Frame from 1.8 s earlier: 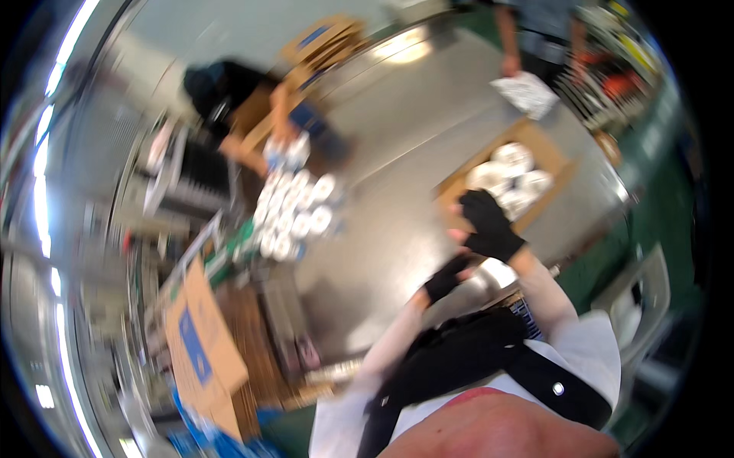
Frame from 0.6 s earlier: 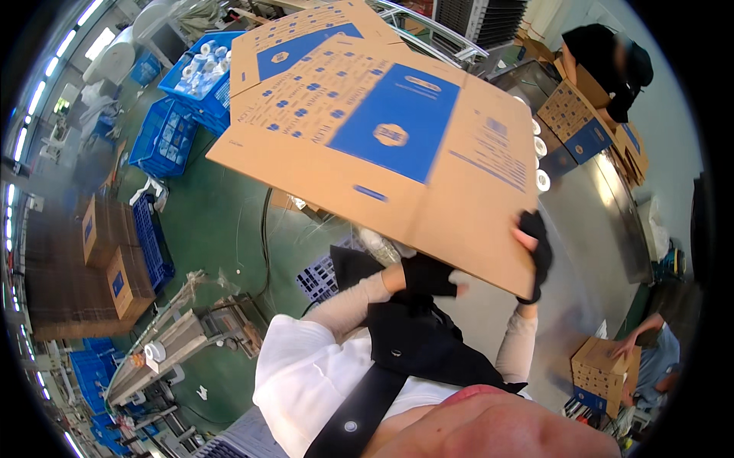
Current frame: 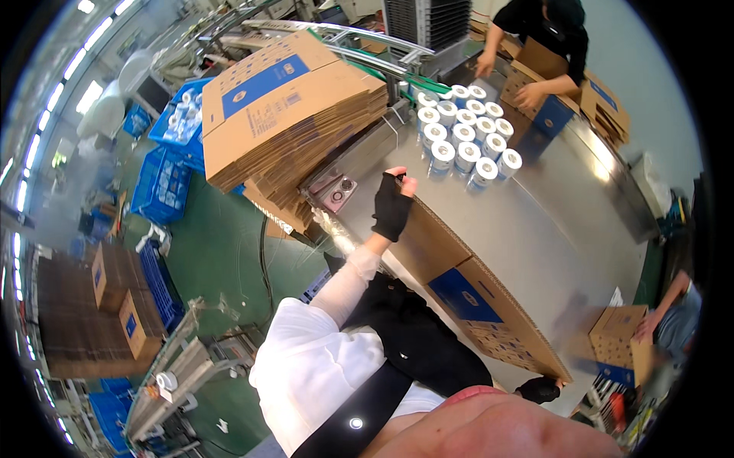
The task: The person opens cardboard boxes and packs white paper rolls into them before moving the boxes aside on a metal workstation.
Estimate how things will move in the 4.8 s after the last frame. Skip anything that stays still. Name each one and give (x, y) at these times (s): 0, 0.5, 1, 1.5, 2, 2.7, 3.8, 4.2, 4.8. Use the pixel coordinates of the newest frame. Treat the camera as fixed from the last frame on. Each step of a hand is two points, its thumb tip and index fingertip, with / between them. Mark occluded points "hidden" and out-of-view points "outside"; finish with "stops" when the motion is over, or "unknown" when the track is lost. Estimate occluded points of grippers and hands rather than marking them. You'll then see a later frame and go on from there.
brown cardboard box with blue print: (476, 292) (517, 302) (527, 266) (538, 249) (504, 266) (470, 249) (510, 289) (530, 281) (529, 280)
left hand: (414, 183)/(404, 171) (452, 206)/(446, 172) (423, 201)/(425, 170) (468, 220)/(484, 188) (462, 229)/(458, 227) (388, 178)/(394, 181) (446, 250)/(440, 238) (484, 231)/(466, 231) (478, 248)/(471, 239)
right hand: (577, 381)/(580, 371) (563, 371)/(575, 381) (551, 350)/(563, 341) (541, 345)/(526, 322) (548, 296)/(564, 293) (505, 331)/(504, 323) (429, 297)/(439, 275) (454, 285)/(460, 273) (570, 317)/(595, 303)

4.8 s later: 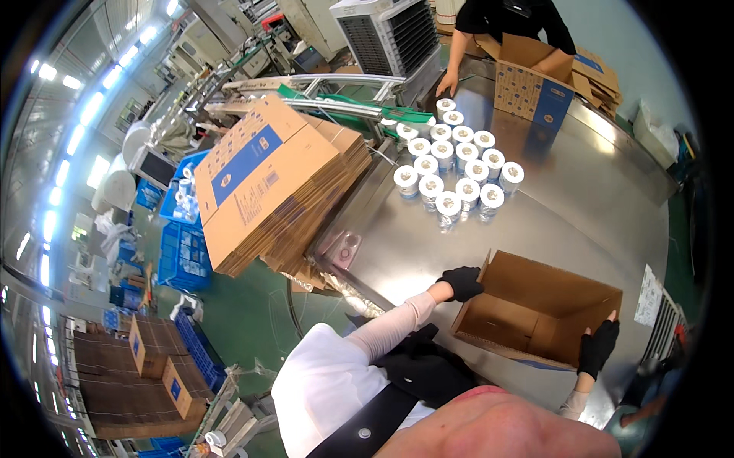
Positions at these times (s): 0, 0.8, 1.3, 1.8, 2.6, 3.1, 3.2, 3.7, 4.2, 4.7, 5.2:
brown cardboard box with blue print: (539, 311) (414, 276) (437, 298) (448, 325) (447, 311) (478, 314) stops
pair of white paper rolls: hidden hidden hidden (427, 185) (427, 185) (427, 185) (425, 183) (425, 205) (461, 232) (451, 321) (434, 301)
pair of white paper rolls: hidden hidden hidden (458, 202) (458, 202) (458, 202) (456, 202) (465, 221) (544, 281) (515, 350) (459, 308)
left hand: (481, 288)/(475, 277) (348, 234)/(357, 231) (381, 235)/(385, 215) (423, 281)/(426, 267) (452, 236)/(441, 241) (447, 225)/(451, 225) (434, 211)/(439, 204) (431, 213)/(428, 206) (444, 252)/(457, 235) (449, 334)/(457, 328) (402, 204)/(407, 206)
right hand: (593, 329)/(617, 310) (528, 308)/(529, 304) (515, 348)/(509, 345) (561, 345)/(581, 342) (506, 262)/(516, 273) (471, 242)/(475, 232) (461, 226)/(462, 213) (463, 226)/(466, 215) (566, 260)/(551, 258) (510, 362)/(512, 346) (433, 318)/(431, 311)

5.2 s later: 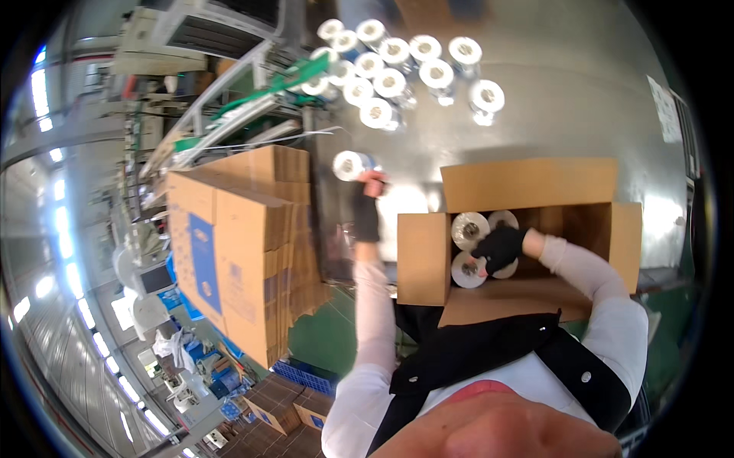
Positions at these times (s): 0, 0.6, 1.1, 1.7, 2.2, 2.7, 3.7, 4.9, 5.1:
pair of white paper rolls: (352, 166) (384, 160) (389, 128) (401, 175) (486, 216) (530, 242) stops
pair of white paper rolls: (486, 98) (474, 117) (451, 93) (532, 123) (592, 322) (558, 260) (550, 238) stops
pair of white paper rolls: hidden hidden hidden hidden hidden (446, 99) (399, 97) (466, 208) (487, 270)
pair of white paper rolls: hidden hidden hidden hidden hidden hidden (475, 71) (616, 206) (593, 259)
left hand: (375, 182)/(382, 177) (381, 160)/(370, 154) (400, 135)/(394, 124) (377, 203)/(369, 173) (536, 286)/(548, 273) (524, 272)/(527, 254) (410, 87)/(396, 89) (454, 230)/(450, 199) (492, 282)/(498, 276)
right hand: (484, 279)/(477, 264) (477, 113)/(489, 102) (448, 93)/(444, 91) (598, 129)/(586, 104) (613, 338)/(614, 312) (548, 271)/(549, 259) (478, 69)/(487, 68) (621, 235)/(622, 195) (591, 269)/(589, 243)

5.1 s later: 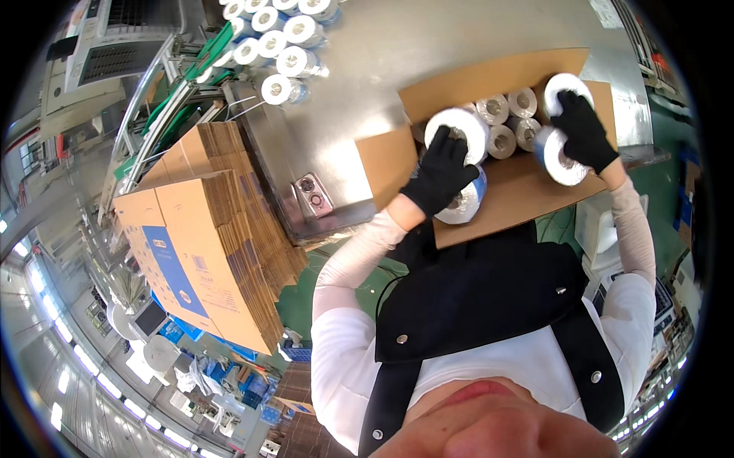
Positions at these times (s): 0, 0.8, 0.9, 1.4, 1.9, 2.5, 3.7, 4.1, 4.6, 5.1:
pair of white paper rolls: (456, 164) (415, 153) stops
pair of white paper rolls: (565, 128) (455, 142) stops
pair of white paper rolls: (287, 76) (287, 76) (287, 76) (300, 82) (328, 170) hidden (486, 132) stops
pair of white paper rolls: hidden (311, 25) (311, 25) (340, 26) (379, 10) (568, 161) (520, 129) stops
pair of white paper rolls: hidden hidden hidden hidden hidden (373, 30) (301, 54) (324, 62) (317, 127) (364, 132)
pair of white paper rolls: hidden hidden hidden hidden hidden hidden (349, 29) (332, 19) outside (515, 123)
left hand: (467, 176)/(471, 168) (422, 152)/(442, 144) (321, 92)/(352, 90) (313, 73)/(300, 76) (336, 158)/(322, 166) (501, 154)/(509, 136) (329, 61)/(318, 57) (349, 69)/(338, 62) (316, 134)/(304, 135) (376, 148)/(355, 115)
right hand: (567, 140)/(555, 114) (369, 93)/(368, 90) (346, 43)/(339, 38) (338, 23)/(331, 16) (401, 1)/outside (573, 167)/(564, 148) (353, 27)/(348, 17) (324, 16)/(320, 12) outside (532, 127)/(528, 103)

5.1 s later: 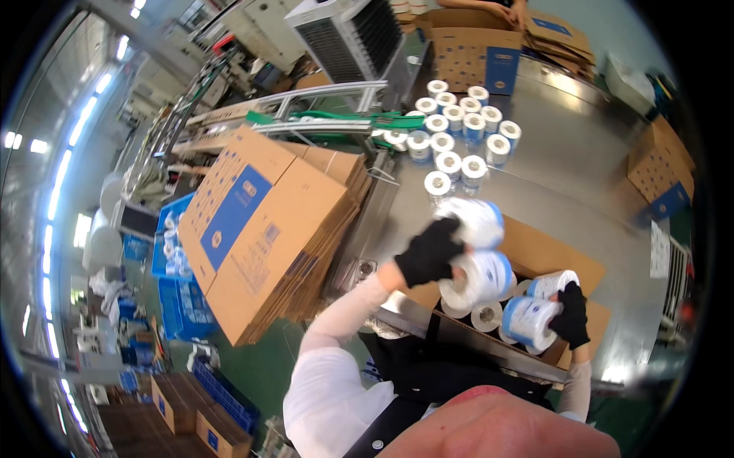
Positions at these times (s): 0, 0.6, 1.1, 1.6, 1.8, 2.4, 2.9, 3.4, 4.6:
pair of white paper rolls: (473, 252) (462, 283) stops
pair of white paper rolls: (539, 309) (498, 298) (497, 304) stops
pair of white paper rolls: (437, 184) (437, 184) (436, 190) (463, 221) (466, 204) (431, 246) (454, 190) (509, 315) hidden
pair of white paper rolls: hidden (462, 164) (480, 176) (486, 188) (485, 165) (486, 221) (606, 258) (553, 345) hidden
left hand: (461, 269)/(464, 243) (475, 291)/(485, 274) (434, 199)/(431, 187) (457, 215)/(456, 204) (465, 210)/(465, 200) (435, 250)/(434, 239) (445, 209)/(431, 189) (502, 331)/(521, 323) (480, 293)/(464, 288)
right hand: (548, 318)/(554, 301) (493, 310)/(486, 286) (486, 193)/(487, 183) (493, 190)/(499, 182) (485, 172)/(482, 164) (495, 229)/(485, 222) (607, 248)/(625, 233) (553, 359)/(564, 338) (543, 280)/(552, 258)

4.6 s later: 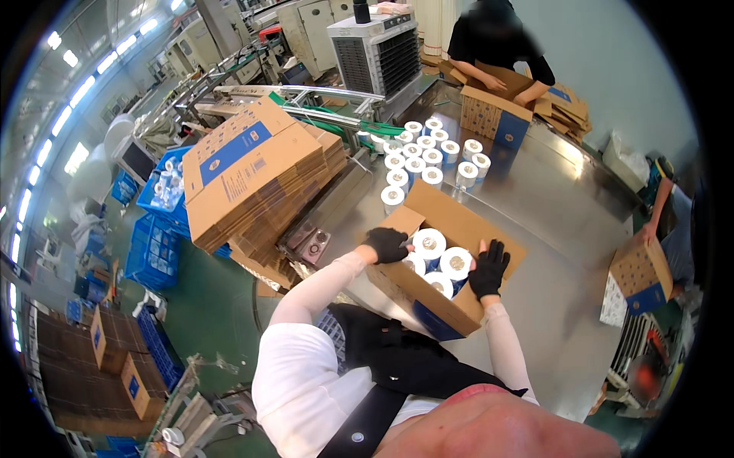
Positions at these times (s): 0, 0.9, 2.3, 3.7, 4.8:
brown cardboard box with blue print: (445, 261) (473, 313) (376, 306) stops
brown cardboard box with blue print: (243, 163) (243, 163) (243, 168) (441, 299) (447, 279)
left hand: (412, 249)/(400, 245) (440, 289)/(422, 295) (222, 231)/(207, 222) (355, 230)/(333, 216) (377, 230)/(371, 205)
right hand: (476, 263)/(486, 243) (487, 304)/(495, 301) (285, 267)/(277, 251) (559, 356)/(562, 351) (532, 329)/(536, 318)

